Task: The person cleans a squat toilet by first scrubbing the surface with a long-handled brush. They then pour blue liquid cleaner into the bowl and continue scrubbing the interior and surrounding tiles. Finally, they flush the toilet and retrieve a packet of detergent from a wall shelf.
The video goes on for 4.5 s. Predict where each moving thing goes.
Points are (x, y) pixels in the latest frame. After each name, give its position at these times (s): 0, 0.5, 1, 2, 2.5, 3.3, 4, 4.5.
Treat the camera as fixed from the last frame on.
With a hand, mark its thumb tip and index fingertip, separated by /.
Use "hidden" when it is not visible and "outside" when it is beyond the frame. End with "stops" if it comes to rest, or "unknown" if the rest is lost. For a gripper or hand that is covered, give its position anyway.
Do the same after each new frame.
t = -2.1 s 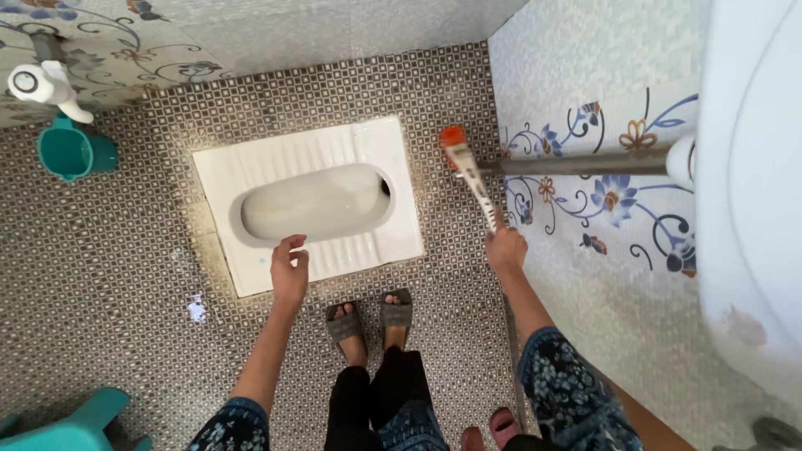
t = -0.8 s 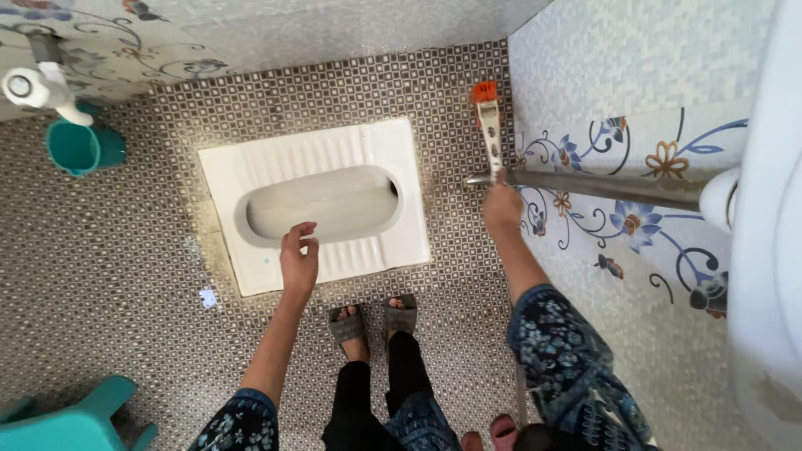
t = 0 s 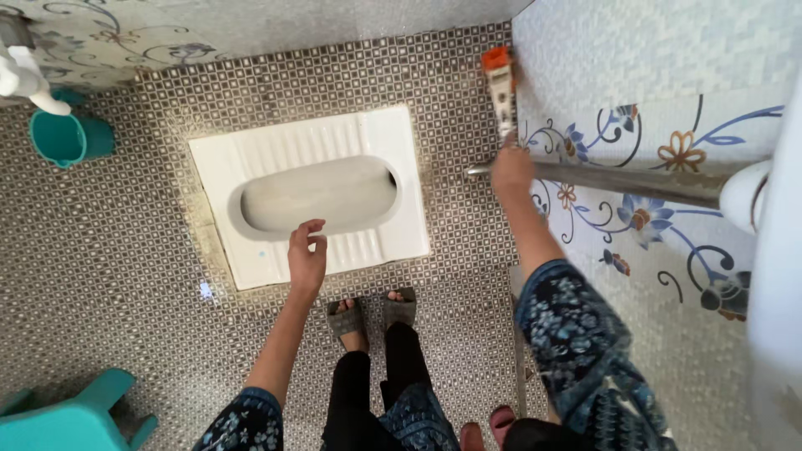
white toilet brush with orange bristles: (504, 103) (413, 114) (438, 110) (490, 85) (460, 76) (467, 113) (452, 204) (457, 215)
left hand: (321, 238)/(321, 223) (313, 232)/(313, 217) (318, 229)/(319, 215) (293, 219)/(292, 204) (303, 219)/(302, 204) (309, 225)/(309, 209) (325, 256)/(324, 240) (329, 279)/(327, 261)
right hand: (507, 160)/(516, 133) (470, 183)/(456, 149) (458, 176)/(459, 143) (498, 144)/(504, 136) (493, 133)/(494, 109) (494, 173)/(497, 144) (486, 273)/(478, 238) (478, 271)/(479, 241)

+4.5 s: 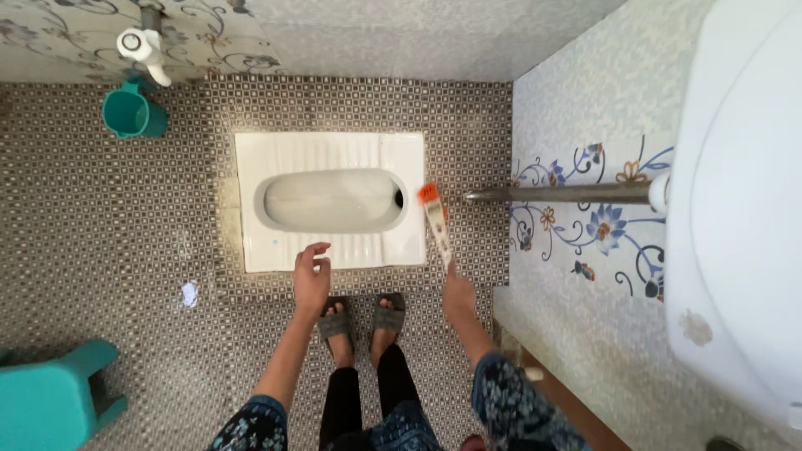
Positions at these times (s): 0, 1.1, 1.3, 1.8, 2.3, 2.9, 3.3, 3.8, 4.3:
white toilet brush with orange bristles: (440, 231) (424, 301) (428, 277) (423, 306) (386, 335) (377, 342) (394, 338) (402, 344) (401, 354)
left hand: (325, 260)/(326, 244) (297, 336)/(297, 322) (286, 347)/(285, 332) (275, 359)/(277, 344) (265, 362)/(267, 348) (230, 380)/(230, 365) (231, 386)/(229, 373) (229, 413)/(227, 399) (244, 440)/(239, 426)
right hand: (453, 281)/(456, 255) (431, 346)/(438, 322) (437, 323)/(442, 300) (436, 363)/(445, 333) (399, 391)/(406, 359) (414, 383)/(403, 359) (420, 393)/(416, 363) (431, 396)/(430, 366) (433, 400)/(429, 372)

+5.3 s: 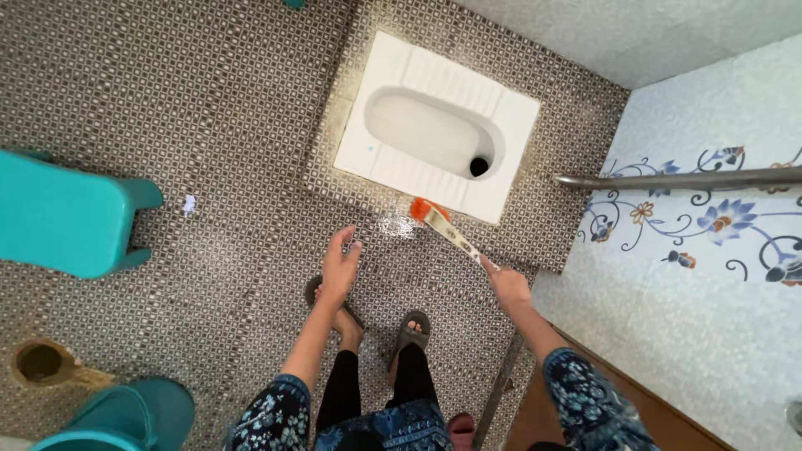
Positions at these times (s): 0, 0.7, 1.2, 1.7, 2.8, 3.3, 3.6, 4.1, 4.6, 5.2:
white toilet brush with orange bristles: (454, 236) (406, 214) (520, 255) (528, 239) (589, 221) (686, 209) (718, 212) (709, 226) stops
left hand: (359, 245)/(351, 228) (346, 249)/(341, 233) (375, 245)/(372, 230) (401, 219)/(400, 202) (487, 191)/(488, 177) (551, 205)/(551, 197) (588, 220)/(590, 207) (589, 224)/(591, 207) (599, 228)/(606, 201) (739, 227)/(736, 197)
right hand: (499, 278)/(481, 253) (439, 251)/(428, 235) (520, 296)/(526, 271) (503, 280)/(511, 267) (557, 275)/(565, 256) (642, 243)/(646, 230) (675, 242)/(693, 242) (684, 247)/(684, 249) (654, 256)/(652, 247) outside

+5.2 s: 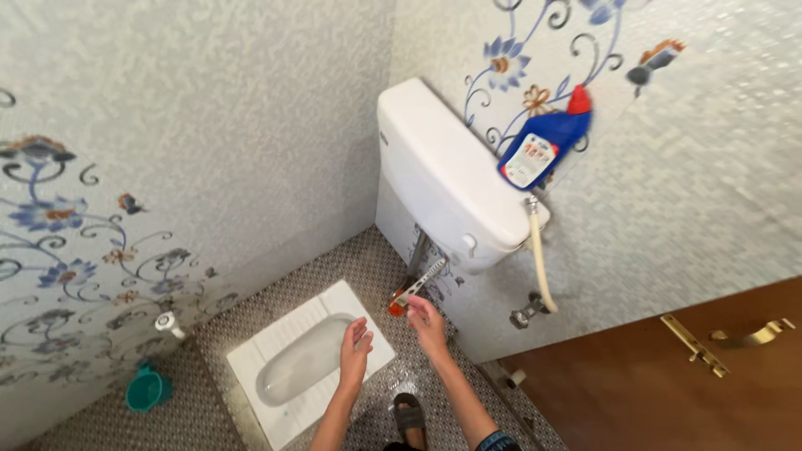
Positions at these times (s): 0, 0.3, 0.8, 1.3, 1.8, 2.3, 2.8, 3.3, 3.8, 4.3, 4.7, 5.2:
blue toilet cleaner bottle: (541, 148) (541, 148) (533, 145) (538, 149) (481, 223) (378, 349) outside outside outside outside (282, 447) outside
red bottle cap: (579, 100) (579, 100) (582, 89) (590, 95) (530, 157) (346, 354) outside outside outside outside outside outside
left hand: (370, 334)/(365, 321) (387, 306)/(387, 296) (455, 211)/(454, 194) (510, 156)/(500, 132) (480, 206)/(480, 166) (376, 328)/(378, 300) (297, 412)/(291, 402) (283, 444)/(286, 395) (289, 399)/(277, 383) (275, 406)/(270, 371) (269, 383)/(258, 376) (268, 403)/(255, 371)
right hand: (411, 311)/(410, 298) (463, 261)/(472, 244) (516, 173)/(541, 164) (504, 181)/(522, 172) (456, 261)/(455, 244) (388, 358)/(392, 331) (324, 448)/(340, 409) outside/(341, 415) outside/(328, 417) (311, 449)/(321, 408) outside/(321, 406) (314, 447)/(324, 409)

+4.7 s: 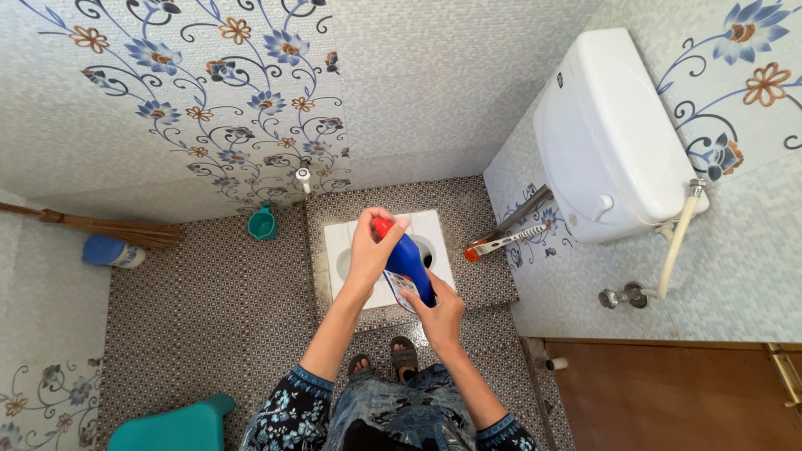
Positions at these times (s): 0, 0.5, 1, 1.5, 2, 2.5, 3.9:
blue toilet cleaner bottle: (406, 267) (411, 274) (424, 280) (439, 273) (443, 257) (453, 243) (401, 241)
red bottle cap: (382, 227) (394, 226) (357, 235) (374, 270) (382, 263) (378, 280) (360, 297)
left hand: (402, 224)/(393, 217) (400, 236)/(396, 211) (363, 240)/(356, 228) (377, 274)/(372, 269) (380, 261)/(379, 261) (377, 278)/(376, 279) (358, 295)/(358, 295)
right hand: (402, 292)/(423, 267) (407, 292)/(421, 272) (425, 292)/(428, 280) (442, 279)/(440, 278) (444, 259)/(445, 261) (453, 241)/(458, 244) (400, 239)/(407, 243)

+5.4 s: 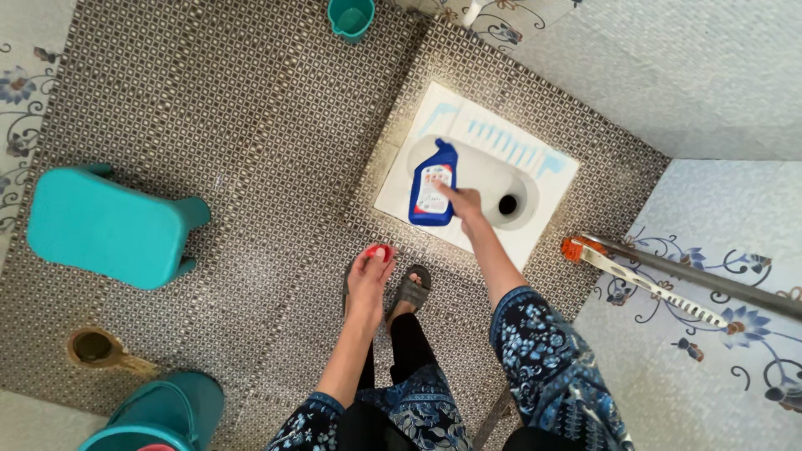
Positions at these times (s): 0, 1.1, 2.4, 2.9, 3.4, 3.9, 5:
blue toilet cleaner bottle: (434, 187) (402, 283) (418, 283) (450, 298) (484, 313) (521, 302) (545, 221)
red bottle cap: (378, 253) (376, 281) (370, 292) (393, 293) (424, 295) (448, 289) (441, 238)
left hand: (379, 253)/(378, 246) (375, 280)/(374, 273) (366, 293)/(367, 288) (391, 293)/(391, 289) (425, 296)/(422, 289) (450, 289)/(446, 283) (442, 238)/(438, 234)
right hand: (437, 186)/(441, 194) (407, 279)/(408, 287) (421, 282)/(422, 289) (455, 297)/(453, 304) (490, 312)/(485, 320) (526, 303)/(524, 308) (553, 220)/(547, 228)

